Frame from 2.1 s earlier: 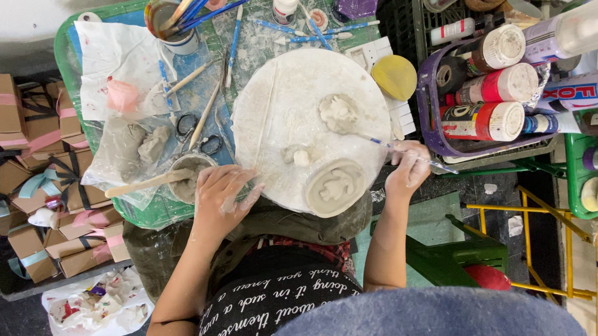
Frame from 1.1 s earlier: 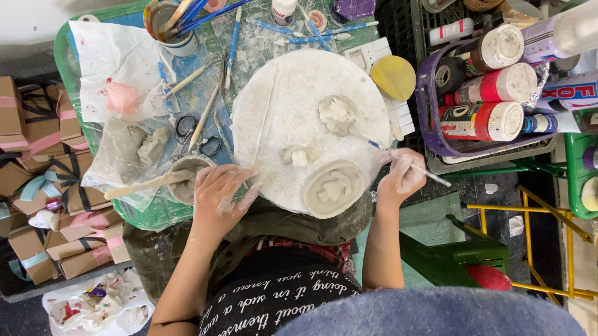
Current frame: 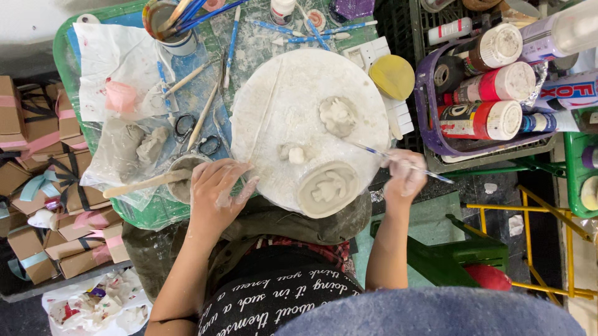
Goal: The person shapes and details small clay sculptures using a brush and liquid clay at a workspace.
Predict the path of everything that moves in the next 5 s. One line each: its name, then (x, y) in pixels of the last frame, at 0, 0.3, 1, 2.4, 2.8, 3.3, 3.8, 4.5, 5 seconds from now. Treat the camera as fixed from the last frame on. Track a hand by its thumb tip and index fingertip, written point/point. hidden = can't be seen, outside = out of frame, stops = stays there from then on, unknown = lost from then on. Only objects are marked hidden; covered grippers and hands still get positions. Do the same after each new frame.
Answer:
thin blue and white paintbrush: (397, 161) (414, 167) (395, 190) (228, 167) (358, 152) (402, 173) (401, 174) (410, 186) (399, 176)
left hand: (255, 179)/(247, 166) (254, 180)/(242, 156) (255, 186)/(249, 161) (171, 212)/(138, 210) (236, 200)/(213, 185) (259, 188)/(231, 161) (256, 187)/(230, 160) (257, 182)/(229, 154) (256, 179)/(228, 151)
right hand: (409, 157)/(401, 156) (419, 163)/(415, 161) (386, 187)/(391, 185) (224, 174)/(218, 167) (362, 148)/(358, 149) (407, 174)/(405, 171) (404, 171)/(404, 169) (402, 182)/(406, 179) (401, 175)/(404, 173)

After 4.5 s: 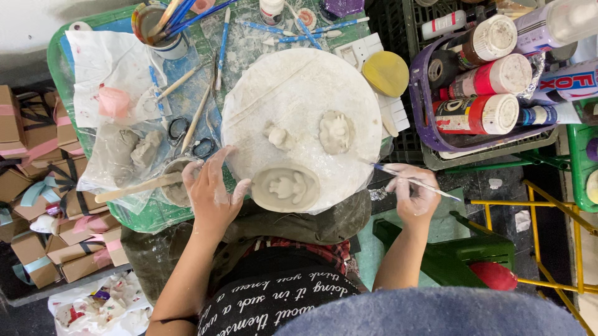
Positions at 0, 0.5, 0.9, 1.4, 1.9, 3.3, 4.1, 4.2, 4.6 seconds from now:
thin blue and white paintbrush: (408, 179) (397, 169) (398, 166) (396, 168) (384, 180) (377, 189) (394, 179) (401, 176) (402, 172)
left hand: (252, 177)/(224, 150) (251, 174)/(222, 147) (251, 175)/(223, 147) (252, 175)/(224, 148) (251, 183)/(229, 158) stops
right hand: (400, 176)/(404, 172) (399, 169)/(403, 166) (400, 165)/(403, 162) (400, 168)/(403, 165) (384, 181)/(389, 179) (379, 188)/(382, 186) (390, 179)/(390, 175) (398, 177)/(399, 172) (400, 170)/(400, 166)

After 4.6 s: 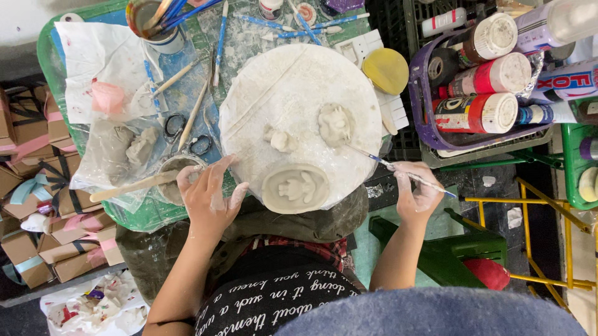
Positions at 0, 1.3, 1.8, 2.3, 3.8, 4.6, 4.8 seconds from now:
thin blue and white paintbrush: (402, 171) (410, 176) (377, 200) (365, 196) (382, 176) (390, 187) (396, 185)
left hand: (249, 180)/(228, 157) (256, 173)/(229, 131) (251, 180)/(219, 140) (251, 182)/(221, 142) stops
right hand: (400, 169)/(400, 164) (412, 172)/(412, 172) (371, 188)/(378, 190) (360, 189)/(366, 188) (379, 172)/(378, 170) (387, 182)/(388, 177) (396, 181)/(396, 175)

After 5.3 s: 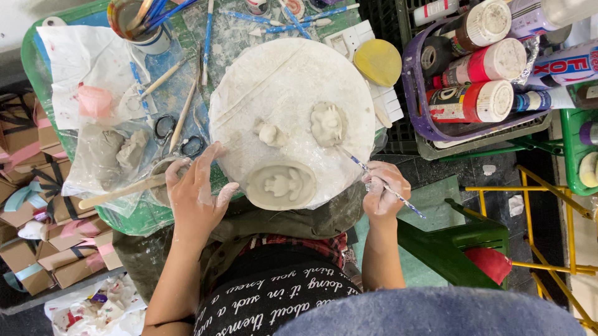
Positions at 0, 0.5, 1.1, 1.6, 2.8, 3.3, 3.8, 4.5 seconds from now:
thin blue and white paintbrush: (379, 181) (380, 188) (371, 182) (376, 181) (391, 170) (366, 154) (366, 134) (251, 206)
left hand: (243, 181)/(212, 145) (242, 182)/(213, 146) (243, 184)/(215, 150) (242, 186)/(216, 152) (241, 197)/(234, 173) (225, 174)/(219, 169) (229, 184)/(221, 179) (126, 229)/(109, 235)
right hand: (373, 175)/(374, 171) (378, 183)/(378, 177) (372, 178)/(366, 174) (374, 175)/(372, 171) (388, 163)/(386, 158) (350, 144)/(360, 144) (350, 127)/(359, 125) (236, 207)/(243, 200)

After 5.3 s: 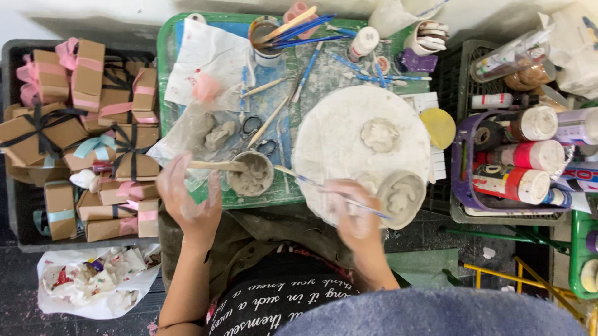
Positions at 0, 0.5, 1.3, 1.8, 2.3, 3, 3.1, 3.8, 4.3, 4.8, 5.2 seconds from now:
thin blue and white paintbrush: (332, 192) (438, 184) (429, 189) (427, 190) (426, 187) (426, 193) (433, 194) (433, 190) (444, 184) (425, 199) (419, 202)
left hand: (212, 171)/(187, 159) (319, 188)/(320, 166) (323, 188)/(320, 164) (322, 185)/(320, 163) (321, 185)/(320, 163) (322, 183)/(321, 160) (321, 183)/(321, 161) (322, 184)/(322, 161) (318, 177)/(321, 154) (318, 176)/(322, 148) (319, 176)/(322, 146)
right hand: (334, 196)/(329, 190) (443, 183)/(437, 179) (428, 186)/(423, 179) (428, 186)/(423, 179) (428, 187)/(424, 179) (426, 187)/(423, 179) (430, 187)/(426, 178) (434, 189)/(429, 181) (443, 185)/(441, 184) (428, 194)/(423, 189) (420, 199)/(416, 192)

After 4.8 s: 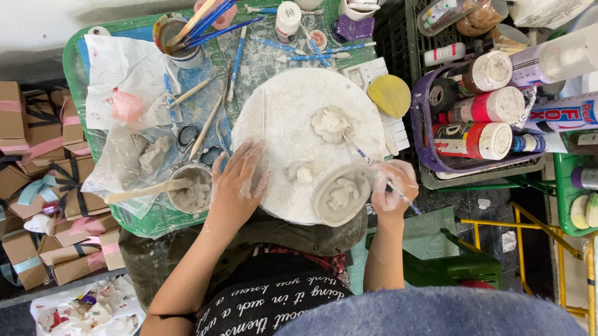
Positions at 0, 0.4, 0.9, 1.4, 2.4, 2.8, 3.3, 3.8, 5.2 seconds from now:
thin blue and white paintbrush: (382, 175) (374, 179) (384, 178) (376, 185) (272, 213) (240, 202) (239, 195) (354, 183) (361, 175)
flat wooden stirring stick: (147, 191) (147, 191) (147, 191) (147, 191) (147, 191) (149, 195) (154, 197) (153, 185) (154, 181)
left hand: (266, 175)/(261, 146) (266, 175)/(260, 144) (266, 174)/(260, 143) (267, 176)/(259, 147) (151, 199)/(128, 188) (150, 204)/(136, 195) (160, 205)/(145, 198) (197, 186)/(164, 171) (173, 191)/(142, 177)
right hand: (384, 169)/(378, 164) (374, 177)/(370, 169) (381, 176)/(378, 169) (377, 177)/(372, 172) (273, 212)/(269, 210) (233, 199)/(235, 196) (238, 191)/(239, 187) (361, 187)/(360, 179) (362, 174)/(362, 169)

